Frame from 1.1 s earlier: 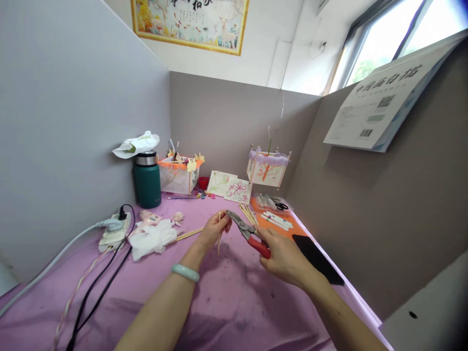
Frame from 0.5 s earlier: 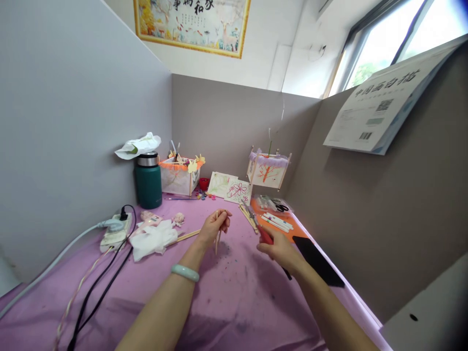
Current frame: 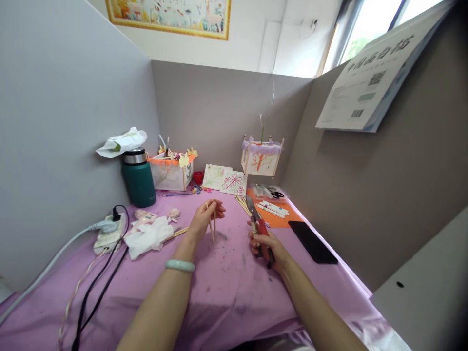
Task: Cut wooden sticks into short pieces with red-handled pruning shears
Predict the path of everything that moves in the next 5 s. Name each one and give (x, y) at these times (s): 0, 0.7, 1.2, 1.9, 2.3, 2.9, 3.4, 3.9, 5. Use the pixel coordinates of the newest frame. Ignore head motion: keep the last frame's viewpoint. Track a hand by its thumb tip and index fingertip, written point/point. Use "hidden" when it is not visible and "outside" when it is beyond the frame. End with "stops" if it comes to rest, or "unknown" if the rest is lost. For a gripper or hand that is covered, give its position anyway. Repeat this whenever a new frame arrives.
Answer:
red-handled pruning shears: (257, 225) (258, 226) (257, 224) (257, 223) (257, 223) (257, 223) (232, 220) (232, 222) (236, 223)
left hand: (217, 203)/(220, 204) (221, 204)/(221, 209) (221, 207)/(222, 211) (224, 209)/(226, 212) (224, 210)/(227, 213) (225, 209)/(231, 209) (222, 207)/(220, 209) (224, 210)/(222, 213) (219, 213)/(218, 208)
right hand: (254, 237)/(250, 223) (256, 236)/(250, 223) (256, 235)/(250, 223) (256, 236)/(251, 223) (256, 237)/(250, 223) (255, 238)/(249, 223) (242, 236)/(239, 212) (240, 239)/(238, 214) (243, 238)/(242, 218)

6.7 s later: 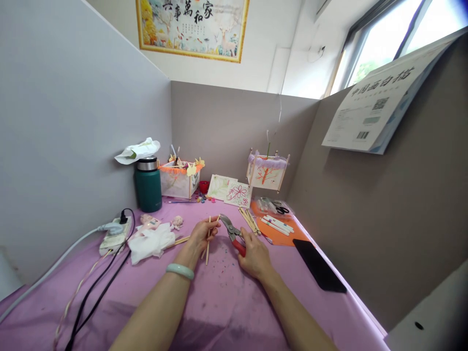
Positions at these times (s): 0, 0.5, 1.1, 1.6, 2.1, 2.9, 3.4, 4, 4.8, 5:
red-handled pruning shears: (234, 236) (233, 236) (246, 228) (240, 231) (243, 228) (266, 227) (259, 229) (241, 234) (237, 235) (236, 236)
bunch of wooden sticks: (208, 240) (208, 239) (212, 233) (219, 230) (219, 230) (231, 243) (218, 237) (215, 235) stops
left hand: (220, 223)/(220, 218) (221, 225)/(220, 220) (219, 217)/(218, 212) (221, 216)/(218, 215) (222, 217)/(219, 216) (239, 231)/(244, 240) (231, 225)/(233, 225) (224, 222)/(228, 218) (223, 224)/(222, 224) (223, 225)/(223, 224)
right hand: (241, 253)/(242, 229) (242, 254)/(239, 233) (239, 242)/(240, 233) (233, 246)/(233, 236) (235, 243)/(237, 234) (258, 238)/(255, 230) (252, 238)/(254, 227) (246, 252)/(243, 233) (243, 252)/(242, 243) (243, 252)/(242, 246)

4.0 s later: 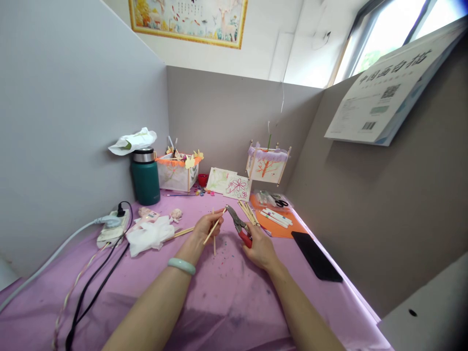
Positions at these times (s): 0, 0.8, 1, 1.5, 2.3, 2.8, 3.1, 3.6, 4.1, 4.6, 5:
right hand: (245, 244)/(243, 226) (243, 244)/(241, 235) (242, 244)/(242, 238) (240, 246)/(241, 227) (240, 243)/(240, 235) (239, 245)/(240, 228) (240, 246)/(239, 227) (241, 243)/(239, 237) (241, 244)/(240, 228) (241, 244)/(239, 236) (241, 244)/(239, 228)

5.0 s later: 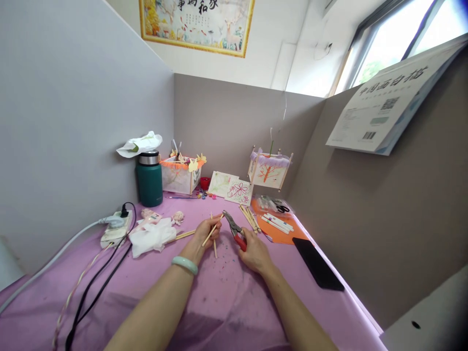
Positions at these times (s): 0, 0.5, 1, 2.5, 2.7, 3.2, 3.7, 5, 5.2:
red-handled pruning shears: (236, 231) (235, 232) (235, 231) (249, 227) (244, 229) (265, 220) (267, 229) stops
bunch of wooden sticks: (212, 232) (212, 233) (212, 232) (201, 229) (199, 217) (189, 214) (183, 218) (180, 215) (180, 214)
left hand: (221, 220)/(223, 216) (221, 221)/(222, 218) (220, 221)/(222, 217) (207, 216)/(207, 216) (206, 218)/(203, 219) (200, 200)/(193, 207) (193, 204)/(191, 211) (189, 202)/(187, 209) (189, 202)/(187, 209)
right hand: (242, 249)/(241, 232) (242, 251)/(240, 229) (242, 248)/(239, 237) (249, 239)/(257, 225) (244, 242)/(252, 226) (258, 224)/(271, 223) (240, 206)/(241, 208) (227, 200)/(227, 202) (229, 201)/(228, 204)

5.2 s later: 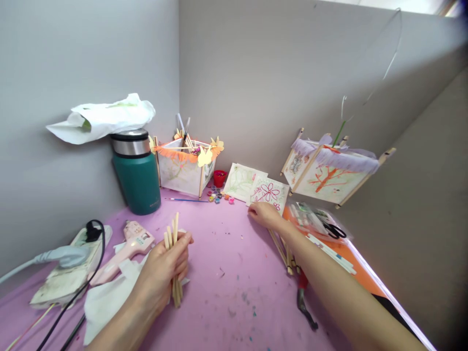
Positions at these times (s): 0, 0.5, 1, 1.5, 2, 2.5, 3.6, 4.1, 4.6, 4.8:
red-handled pruning shears: (307, 269) (307, 269) (307, 269) (307, 269) (307, 269) (307, 269) (307, 269) (318, 268) (330, 262) (274, 219)
bunch of wooden sticks: (175, 259) (172, 259) (169, 259) (164, 257) (117, 262) hidden (6, 314) (216, 282) (215, 271) (202, 266)
left hand: (193, 233)/(190, 243) (191, 231)/(187, 241) (188, 230)/(184, 240) (184, 229)/(179, 240) (149, 224)/(142, 242) unknown
right hand: (253, 213)/(251, 215) (253, 226)/(255, 230) (246, 235)/(245, 239) (243, 241)/(243, 245) (233, 258)/(231, 260) unknown

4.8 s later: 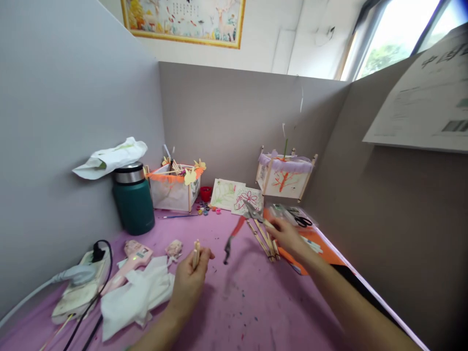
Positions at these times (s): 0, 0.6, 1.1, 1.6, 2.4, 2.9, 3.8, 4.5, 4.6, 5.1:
red-handled pruning shears: (252, 218) (184, 224) (187, 229) stops
bunch of wooden sticks: (196, 256) (201, 263) (195, 257) (236, 252) (239, 248) stops
left hand: (210, 250)/(212, 261) (207, 254)/(210, 267) (206, 248)/(209, 260) (255, 251)/(249, 259) (244, 249)/(246, 258) (244, 249)/(249, 258) (247, 250)/(250, 258) (246, 256)/(249, 260) stops
right hand: (267, 226)/(266, 229) (188, 233)/(189, 233) (197, 241)/(195, 241) (234, 245)/(228, 241) (240, 237)/(230, 237) (239, 237)/(230, 236) (238, 238)/(231, 238) (238, 241)/(230, 239) stops

